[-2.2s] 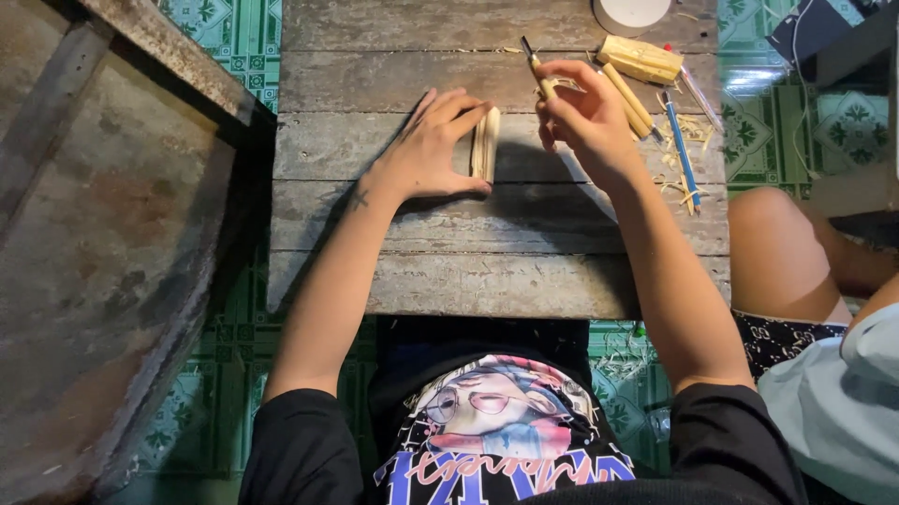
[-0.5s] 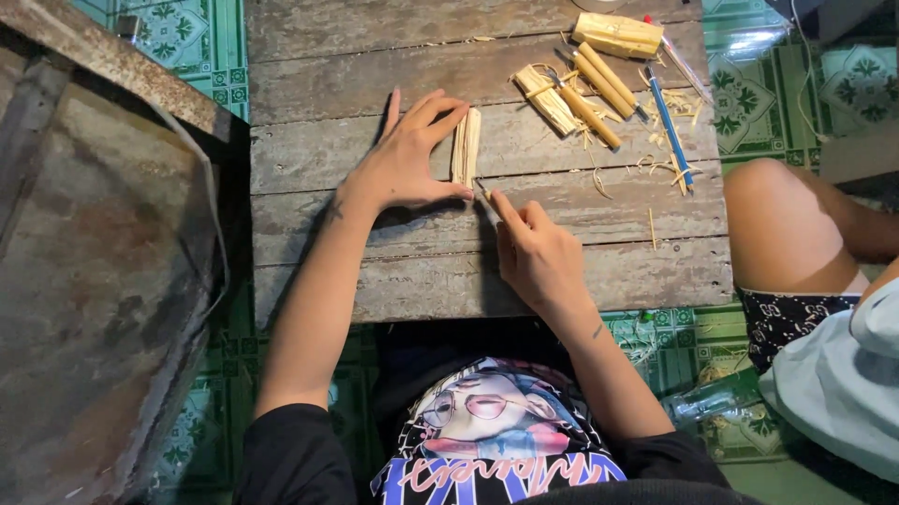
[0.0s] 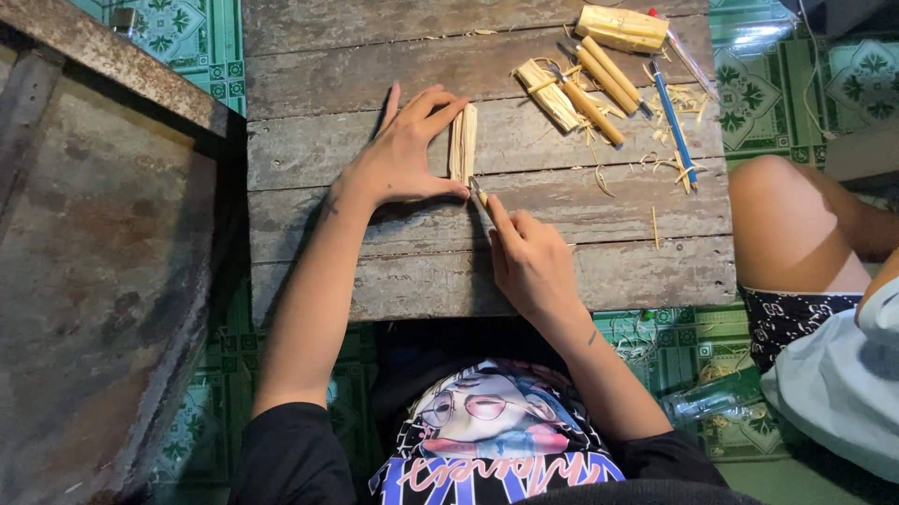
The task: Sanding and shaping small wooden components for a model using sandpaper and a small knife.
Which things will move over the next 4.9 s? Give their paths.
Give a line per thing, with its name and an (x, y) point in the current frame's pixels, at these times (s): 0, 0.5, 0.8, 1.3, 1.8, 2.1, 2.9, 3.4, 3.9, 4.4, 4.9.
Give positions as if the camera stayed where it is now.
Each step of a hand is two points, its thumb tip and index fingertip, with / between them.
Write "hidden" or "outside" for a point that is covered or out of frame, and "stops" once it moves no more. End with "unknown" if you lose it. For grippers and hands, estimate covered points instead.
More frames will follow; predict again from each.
small wooden-handled carving knife: (482, 198) (481, 200) (478, 199) (476, 198) (474, 193) (473, 190) (472, 174) (476, 153) (476, 146) (479, 179) (475, 202)
right hand: (496, 236)/(491, 196) (483, 235)/(492, 195) (480, 234)/(488, 197) (485, 235)/(486, 193) (481, 230)/(483, 189) (482, 227)/(483, 185) (481, 214)/(483, 172) (483, 199)/(484, 150) (485, 183)/(485, 139) (488, 213)/(486, 170) (486, 236)/(479, 194)

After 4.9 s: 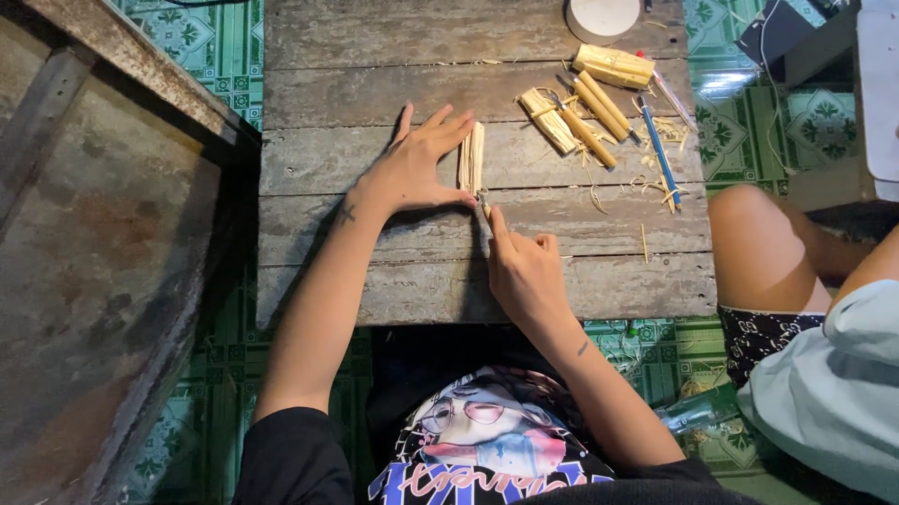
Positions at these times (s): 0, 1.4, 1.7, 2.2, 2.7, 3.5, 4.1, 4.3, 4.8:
small wooden-handled carving knife: (486, 210) (484, 207) (483, 204) (483, 196) (483, 187) (481, 169) (482, 163) (483, 162) (483, 177)
right hand: (494, 243)/(491, 203) (496, 244)/(485, 202) (496, 243)/(485, 199) (497, 237)/(486, 191) (497, 229)/(486, 183) (491, 212)/(489, 165) (486, 205)/(489, 161) (485, 203)/(491, 160) (485, 216)/(487, 173)

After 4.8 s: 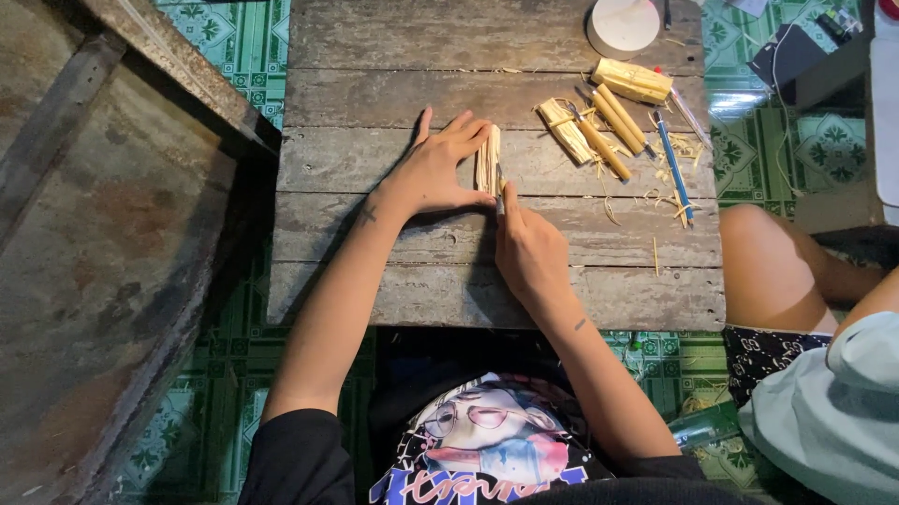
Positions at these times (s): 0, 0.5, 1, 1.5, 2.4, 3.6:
small wooden-handled carving knife: (503, 182) (503, 208) (503, 213) (503, 212) (499, 197) (500, 178)
right hand: (503, 221)/(507, 179) (510, 244)/(507, 203) (511, 251)/(508, 210) (509, 248)/(505, 206) (505, 234)/(505, 193) (502, 215)/(510, 175)

